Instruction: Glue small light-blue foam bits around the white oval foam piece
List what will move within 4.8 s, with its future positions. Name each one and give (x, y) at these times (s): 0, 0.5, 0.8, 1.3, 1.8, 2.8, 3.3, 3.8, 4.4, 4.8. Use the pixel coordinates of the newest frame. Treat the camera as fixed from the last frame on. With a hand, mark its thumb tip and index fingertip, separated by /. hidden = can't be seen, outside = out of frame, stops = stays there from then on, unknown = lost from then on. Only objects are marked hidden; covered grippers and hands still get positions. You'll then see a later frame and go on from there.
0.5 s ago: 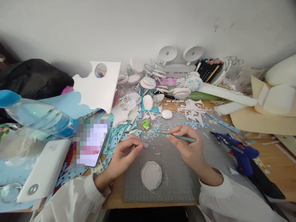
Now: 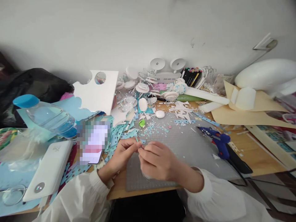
teal tweezers: (139, 146) (131, 155) (131, 158) (130, 157) (133, 158) (134, 159) (132, 159) (133, 158) (148, 153) (169, 127)
blue hot glue gun: (217, 138) (217, 138) (215, 134) (179, 119) (170, 131) (169, 132) (194, 127) (204, 136) stops
white oval foam piece with wire loops: (147, 176) (147, 176) (147, 176) (147, 176) (147, 176) (147, 176) (147, 176) (147, 176) (147, 176) (150, 166)
small light-blue foam bit: hidden hidden hidden hidden (144, 138) (145, 138) hidden hidden hidden (157, 136)
left hand: (141, 142)/(138, 155) (139, 138)/(135, 152) (140, 139)/(136, 153) (139, 139)/(134, 153) (143, 142)/(138, 158) (144, 144)/(138, 160) (141, 142)/(140, 155) (138, 140)/(140, 151) (141, 138)/(135, 153) (148, 153)/(151, 154)
right hand: (140, 159)/(142, 166) (216, 147)/(221, 142) (214, 142)/(216, 139) (172, 128)/(179, 130) (167, 138)/(173, 144) (168, 139)/(174, 146) (187, 131)/(194, 130) (198, 142)/(205, 138) (147, 145)/(143, 146) (165, 129)/(168, 128)

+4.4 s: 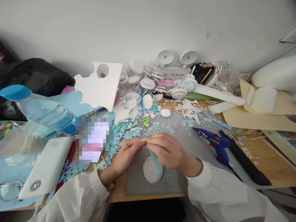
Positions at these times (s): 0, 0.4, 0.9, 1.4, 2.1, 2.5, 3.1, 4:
teal tweezers: (153, 157) (177, 128) (181, 132) (178, 134) (176, 138) (176, 139) (178, 141) (174, 137)
white oval foam piece with wire loops: (152, 170) (153, 169) (155, 162) (153, 161) (155, 157) (155, 158) (155, 155) (153, 156)
small light-blue foam bit: hidden (162, 138) (165, 142) (161, 145) (159, 146) (158, 146) (158, 147) (156, 147)
left hand: (145, 139)/(138, 155) (152, 155)/(155, 156) (155, 154)/(154, 154) (153, 153)/(157, 150) (154, 150)/(156, 149) (154, 150)/(156, 150) (153, 148)/(154, 148) (154, 148)/(154, 148)
right hand: (152, 148)/(147, 148) (172, 130)/(176, 129) (177, 134)/(180, 131) (172, 137)/(176, 134) (169, 142)/(172, 139) (169, 144)/(173, 141) (169, 147)/(174, 140) (168, 141)/(171, 136)

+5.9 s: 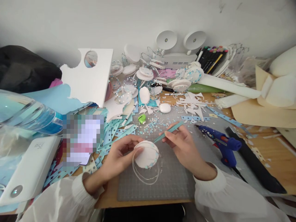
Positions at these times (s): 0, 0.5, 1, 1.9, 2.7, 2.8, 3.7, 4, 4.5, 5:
teal tweezers: (169, 131) (179, 122) (168, 124) (163, 132) (166, 132) (164, 133) (167, 135) (166, 139) (168, 137) (166, 131)
white oval foam piece with wire loops: (146, 155) (140, 161) (143, 164) (143, 167) stops
small light-blue foam bit: hidden hidden hidden hidden hidden (151, 133) (143, 137) (142, 141) stops
left hand: (144, 148)/(145, 143) (141, 149)/(143, 146) (144, 153)/(150, 153) (123, 133)/(129, 123) (133, 138)/(139, 138) (132, 138)/(138, 138) (137, 142)/(141, 139) (139, 144)/(142, 143) (139, 142)/(141, 144) (137, 141)/(139, 144)
right hand: (166, 131)/(169, 130) (173, 122)/(176, 122) (161, 127)/(164, 127) (157, 132)/(159, 134) (161, 131)/(164, 134) (160, 133)/(162, 135) (163, 136)/(168, 138) (160, 140)/(166, 142) (161, 135)/(160, 137) (160, 133)/(163, 132)

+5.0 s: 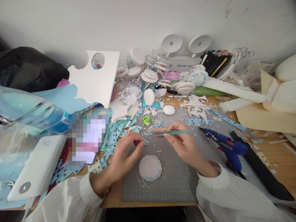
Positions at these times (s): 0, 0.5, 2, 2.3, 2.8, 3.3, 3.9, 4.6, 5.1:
teal tweezers: (172, 133) (169, 137) (171, 142) (166, 141) (166, 140) (166, 140) (168, 138) (144, 172) (123, 164)
small light-blue foam bit: (147, 142) (147, 142) (145, 157) (147, 153) (147, 152) (147, 149) (149, 144) hidden hidden
left hand: (142, 142)/(144, 144) (144, 145)/(147, 147) (146, 156)/(144, 162) (147, 153)/(145, 157) (149, 150)/(147, 155) (147, 150)/(147, 153) (146, 148)/(146, 151) (141, 146)/(134, 160) (139, 142)/(131, 156)
right hand: (165, 135)/(169, 134) (164, 139)/(168, 138) (171, 141)/(173, 139) (166, 140)/(169, 138) (166, 139)/(169, 138) (166, 140)/(169, 138) (167, 138)/(172, 138) (152, 174)/(139, 175) (223, 155)/(227, 157)

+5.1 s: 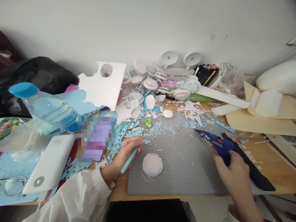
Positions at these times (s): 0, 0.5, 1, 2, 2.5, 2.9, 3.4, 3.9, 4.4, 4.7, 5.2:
teal tweezers: (130, 158) (133, 157) (134, 160) (139, 162) (138, 162) (136, 162) (141, 161) (180, 133) (184, 134) (183, 138) (179, 140)
blue hot glue gun: (219, 143) (232, 126) (181, 135) (182, 138) (188, 130) (211, 137) stops
white oval foam piece with wire loops: (152, 165) (152, 165) (152, 165) (152, 165) (152, 165) (152, 165) (152, 165) (152, 165) (153, 166) (155, 159) (155, 158)
small light-blue foam bit: hidden hidden hidden (153, 143) hidden hidden hidden hidden (164, 140) (163, 145) (161, 146)
left hand: (144, 139)/(137, 151) (145, 141)/(138, 152) (149, 144)/(140, 157) (152, 149)/(142, 162) (151, 148)/(143, 161) (147, 146)/(144, 158) (145, 141)/(143, 151) (150, 144)/(153, 150) (156, 160)/(157, 156) (157, 152)/(154, 152) (157, 150)/(152, 148)
right hand: (217, 153)/(220, 155) (206, 133)/(218, 140) (175, 139)/(185, 148) (176, 140)/(183, 146) (181, 134)/(188, 142) (206, 141)/(215, 139) (148, 160)/(139, 156) (171, 134)/(170, 133) (178, 135)/(180, 135) (177, 139)/(178, 139) (173, 142)/(173, 141)

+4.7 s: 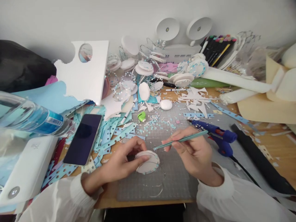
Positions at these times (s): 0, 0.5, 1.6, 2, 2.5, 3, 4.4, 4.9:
teal tweezers: (181, 140) (176, 142) (175, 140) (171, 139) (167, 139) (181, 127) (162, 148) (202, 161)
white oval foam piece with wire loops: (148, 162) (147, 161) (147, 160) (147, 161) (147, 163) (147, 167) (136, 170) (157, 152)
left hand: (149, 156)/(145, 154) (148, 154)/(143, 150) (147, 154)/(141, 150) (147, 156)/(141, 152) (147, 156)/(141, 154) (149, 161)/(151, 156) (139, 146)/(140, 151) (128, 130)/(129, 139)
right hand: (173, 142)/(174, 141) (168, 145)/(167, 145) (167, 142)/(165, 141) (163, 143)/(164, 142) (162, 139)/(163, 140) (173, 127)/(174, 126) (164, 142)/(162, 145) (198, 148)/(194, 148)

